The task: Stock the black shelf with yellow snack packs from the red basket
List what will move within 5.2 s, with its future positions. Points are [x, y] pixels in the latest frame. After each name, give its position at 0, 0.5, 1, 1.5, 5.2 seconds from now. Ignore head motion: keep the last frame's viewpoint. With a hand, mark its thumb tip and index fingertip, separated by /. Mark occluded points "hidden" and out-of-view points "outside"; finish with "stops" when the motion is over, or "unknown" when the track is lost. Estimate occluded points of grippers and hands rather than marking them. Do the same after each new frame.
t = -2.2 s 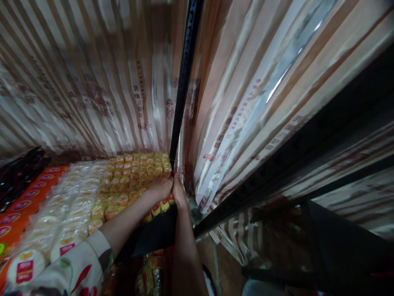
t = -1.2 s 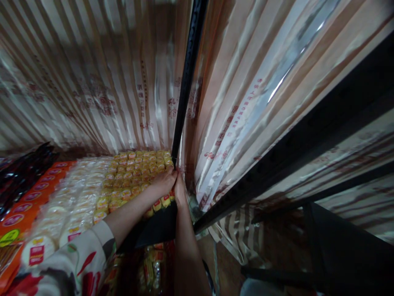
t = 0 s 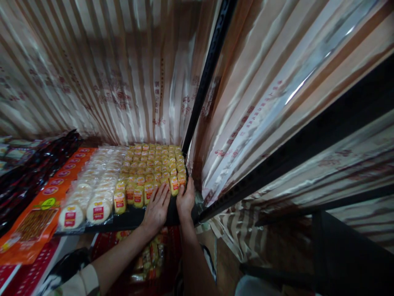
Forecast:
left hand: [166, 203]/[172, 193] [170, 199]/[176, 190] [171, 198]/[176, 189] [169, 201]/[167, 186] [136, 247]/[133, 240]

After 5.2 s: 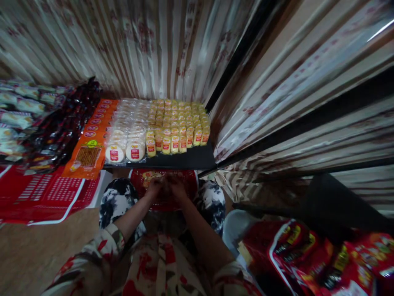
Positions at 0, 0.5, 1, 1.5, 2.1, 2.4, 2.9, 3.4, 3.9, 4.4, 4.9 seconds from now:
yellow snack pack with red label: hidden [169, 184] [171, 185] [182, 181] [194, 161] [201, 153] [202, 144] [200, 140] stops
left hand: [164, 183]/[161, 179] [167, 187]/[164, 178] [165, 186]/[168, 173] [176, 183]/[176, 177] [192, 170]/[190, 163] [196, 161]/[197, 155] [200, 153]/[204, 148] [198, 153]/[198, 143] [190, 159]/[195, 150] [170, 166]/[175, 157] [166, 166]/[170, 155]

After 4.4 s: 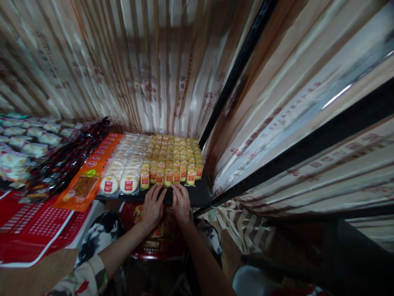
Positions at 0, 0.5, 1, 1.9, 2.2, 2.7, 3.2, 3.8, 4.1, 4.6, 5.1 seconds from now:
left hand: [159, 201]/[166, 190] [157, 199]/[162, 188] [161, 192]/[164, 181] [161, 191]/[165, 178] [162, 190]/[165, 178] [163, 191]/[165, 179] [164, 190]/[165, 178] [162, 190]/[166, 180] [149, 192]/[152, 185] [149, 189]/[149, 176] [156, 187]/[152, 174]
right hand: [176, 192]/[171, 184] [162, 190]/[158, 182] [166, 189]/[161, 179] [174, 191]/[173, 179] [174, 189]/[174, 175] [178, 188]/[178, 174] [178, 186]/[179, 172] [176, 183]/[174, 173] [171, 182]/[171, 174] [172, 182]/[170, 175] [166, 177]/[173, 167]

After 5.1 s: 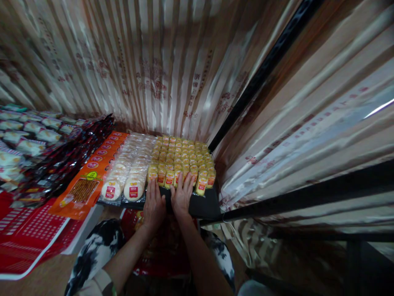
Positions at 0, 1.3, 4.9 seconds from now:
left hand: [162, 195]/[158, 181] [163, 191]/[158, 178] [143, 229]/[145, 221]
right hand: [173, 185]/[181, 173] [173, 182]/[181, 171] [156, 221]/[154, 216]

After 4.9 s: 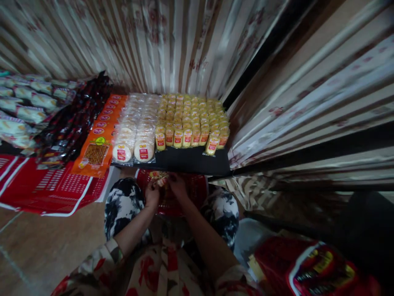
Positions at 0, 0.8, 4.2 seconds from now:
yellow snack pack with red label: [162, 181] [176, 169] [170, 142]
left hand: [158, 185]/[159, 179] [168, 164]/[171, 155] [159, 178]/[159, 176]
right hand: [169, 179]/[167, 175] [178, 181]/[177, 173] [165, 172]/[163, 174]

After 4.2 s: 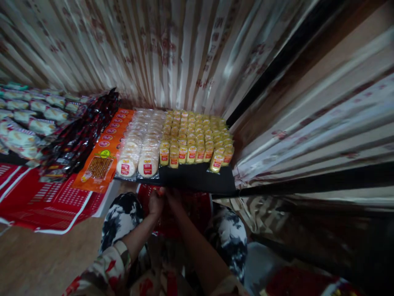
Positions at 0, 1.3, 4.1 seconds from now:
left hand: [160, 194]/[160, 191] [179, 177]/[180, 166] unknown
right hand: [167, 188]/[165, 189] [190, 167]/[194, 160] [164, 205]/[164, 199]

